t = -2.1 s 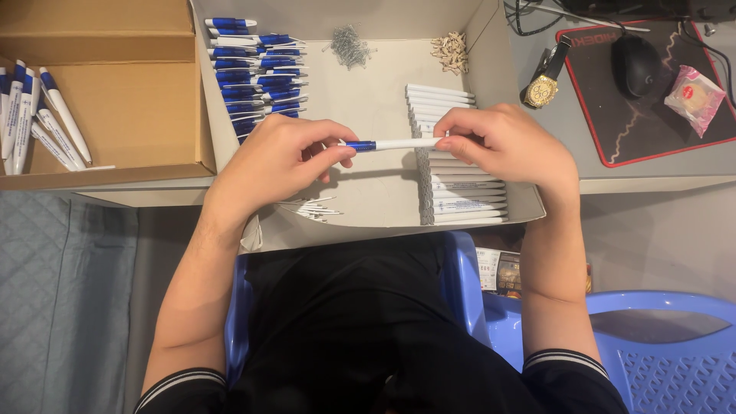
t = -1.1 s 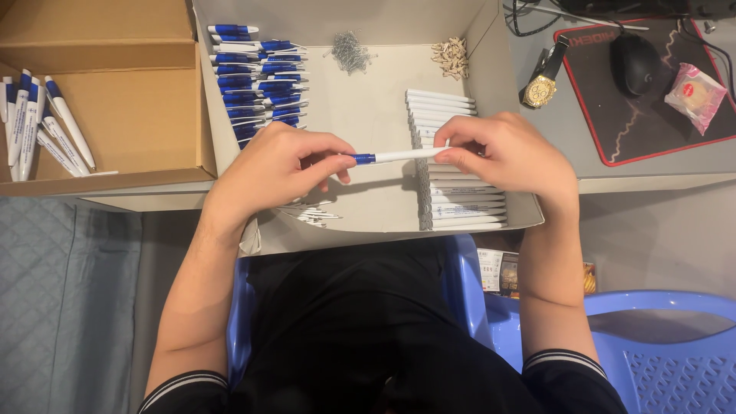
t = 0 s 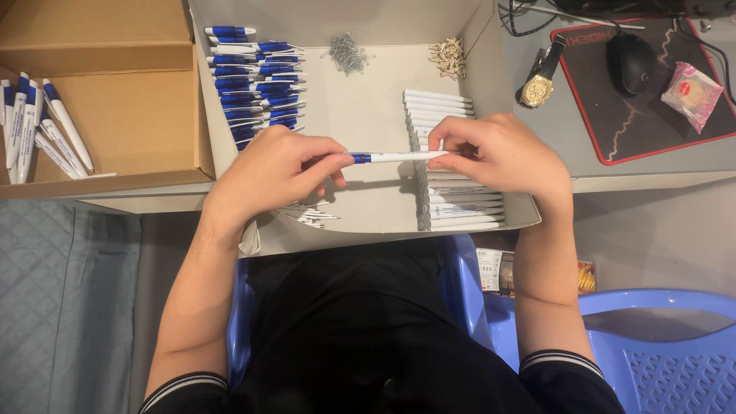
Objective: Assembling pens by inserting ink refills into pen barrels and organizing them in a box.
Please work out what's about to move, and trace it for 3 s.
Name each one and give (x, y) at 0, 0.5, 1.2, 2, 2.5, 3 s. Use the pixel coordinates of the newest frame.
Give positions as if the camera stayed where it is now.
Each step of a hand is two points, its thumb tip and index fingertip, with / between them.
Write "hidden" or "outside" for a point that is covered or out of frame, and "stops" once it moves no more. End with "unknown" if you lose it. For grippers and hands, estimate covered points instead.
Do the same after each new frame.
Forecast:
blue pen cap with white clip: (358, 158) (358, 161) (356, 151) (358, 157) (358, 148) (350, 134)
left hand: (341, 161)/(351, 173) (344, 156)/(344, 185) (339, 164)/(352, 152) (342, 153)/(341, 179) (339, 146)/(341, 172) (335, 136)/(342, 126)
right hand: (437, 159)/(438, 148) (436, 160)/(437, 150) (439, 144)/(435, 156) (435, 159)/(438, 150) (436, 156)/(439, 148) (438, 146)/(440, 149)

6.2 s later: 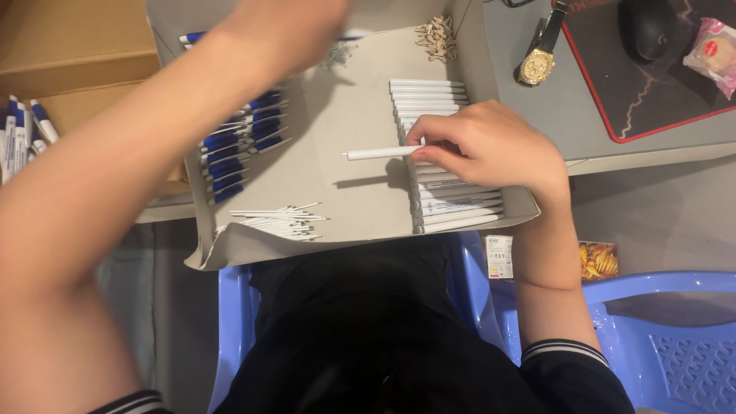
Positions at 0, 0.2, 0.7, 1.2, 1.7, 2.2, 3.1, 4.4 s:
white pen barrel: (391, 152) (391, 151) (392, 150) (391, 149) (395, 147) (399, 136) (389, 141) (402, 133)
left hand: (284, 23)/(288, 33) (234, 49)/(230, 57) (226, 62)/(219, 71) (291, 66)/(282, 68) outside (248, 401)/outside (339, 148)/(339, 147) (262, 175)/(266, 187)
right hand: (419, 150)/(423, 149) (421, 149)/(422, 149) (420, 149)/(424, 148) (420, 148)/(423, 148) (420, 148)/(424, 143) (429, 139)/(429, 130) (376, 152)/(366, 127) (410, 121)/(405, 130)

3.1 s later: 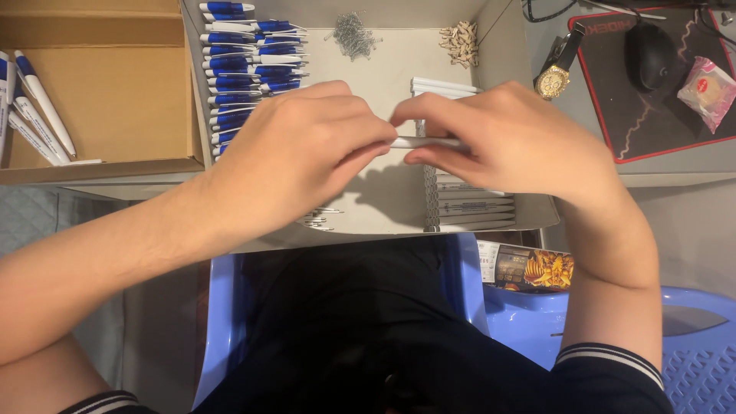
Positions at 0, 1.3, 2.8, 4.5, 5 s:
white pen barrel: (428, 143) (435, 136) (419, 140) (470, 121) (465, 134)
left hand: (383, 145)/(384, 144) (282, 164)/(283, 176) (398, 177)/(408, 144) (328, 15)/(327, 25) unknown
right hand: (414, 153)/(405, 126) (446, 124)/(438, 133) (426, 139)/(421, 130) (479, 126)/(459, 116) (474, 136)/(462, 129)

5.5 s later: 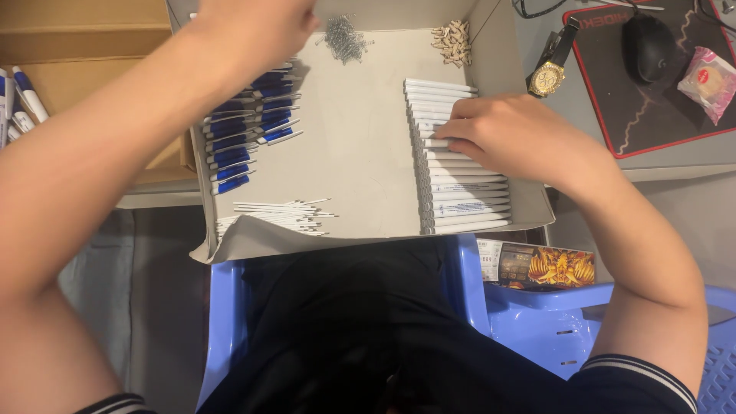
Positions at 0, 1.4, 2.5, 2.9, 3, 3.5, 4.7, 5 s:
assembled blue and white pen: (33, 101) (33, 101) (39, 106) outside hidden (350, 84) (406, 87) (415, 110)
left hand: (304, 17)/(284, 32) (57, 109)/(25, 113) (59, 108)/(45, 115) (26, 58)/(8, 65) (35, 38)/(24, 48) (302, 85)/(301, 76) (424, 108)/(426, 92) (373, 127)/(387, 104)
right hand: (449, 144)/(441, 136) (467, 135)/(445, 138) (472, 125)/(466, 130) (499, 99)/(478, 100) (503, 94)/(479, 96) (466, 106)/(455, 84) (447, 105)/(442, 112) (468, 119)/(465, 127)

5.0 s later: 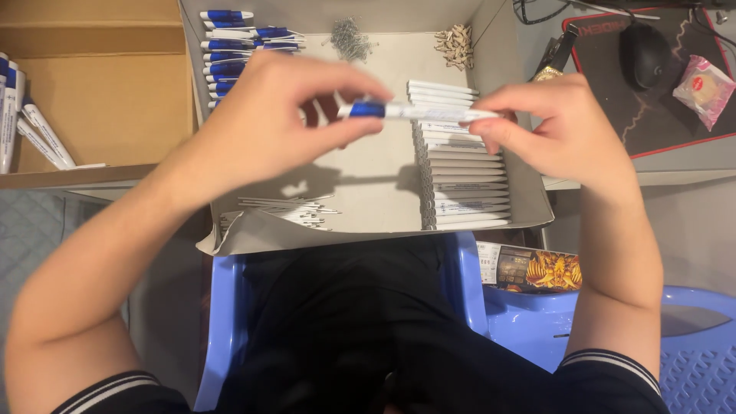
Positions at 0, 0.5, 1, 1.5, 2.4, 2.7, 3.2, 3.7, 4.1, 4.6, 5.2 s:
assembled blue and white pen: (419, 113) (395, 149) (394, 139) (394, 140) (396, 125) (395, 123) (406, 122) (413, 115) (410, 114) (396, 104) (394, 85)
left hand: (381, 127)/(395, 104) (335, 160)/(339, 154) (340, 152)/(347, 140) (340, 149)/(347, 144) (336, 136)/(354, 127) (335, 134)/(351, 130) (341, 132)/(358, 115) (350, 121)/(367, 106) (344, 120)/(366, 106) (323, 115)/(339, 99) (322, 104)/(333, 86)
right hand: (473, 121)/(470, 129) (458, 141)/(458, 163) (450, 130)/(462, 161) (451, 130)/(466, 157) (448, 117)/(468, 146) (448, 114)/(470, 145) (465, 118)/(474, 144) (469, 102)/(491, 133) (470, 97)/(473, 118) (467, 127)/(465, 135) (458, 133)/(455, 130)

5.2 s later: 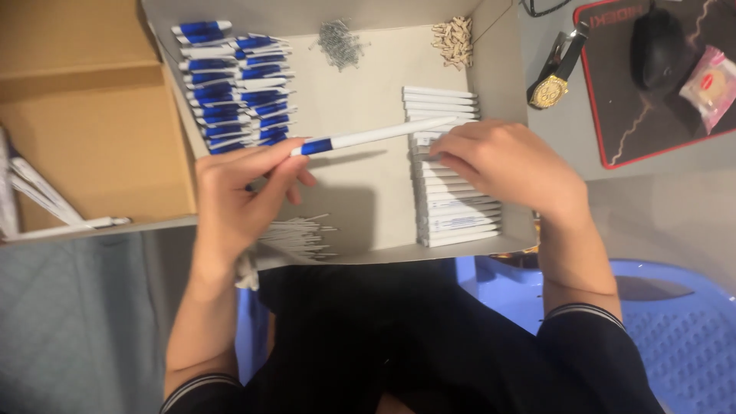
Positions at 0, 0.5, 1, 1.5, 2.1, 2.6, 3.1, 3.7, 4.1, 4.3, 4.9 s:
assembled blue and white pen: (374, 136) (366, 137) (363, 184) (367, 194) (373, 200) (378, 200) (377, 201) (375, 190) (374, 191) (374, 191) (376, 197)
left hand: (302, 161)/(312, 145) (277, 163)/(287, 146) (295, 186)/(307, 176) (310, 212)/(315, 190) (323, 218)/(325, 213) (323, 215)/(327, 222) (317, 208)/(324, 231) (320, 213)/(329, 200) (321, 210)/(329, 202) (320, 208)/(328, 204) (319, 209)/(330, 214)
right hand: (441, 162)/(439, 157) (461, 132)/(454, 134) (433, 191)/(435, 193) (442, 194)/(443, 212) (443, 188)/(445, 203) (442, 185)/(447, 200) (439, 190)/(440, 196) (444, 169)/(442, 197) (444, 173)/(444, 194) (443, 175)/(442, 191) (438, 185)/(435, 192)

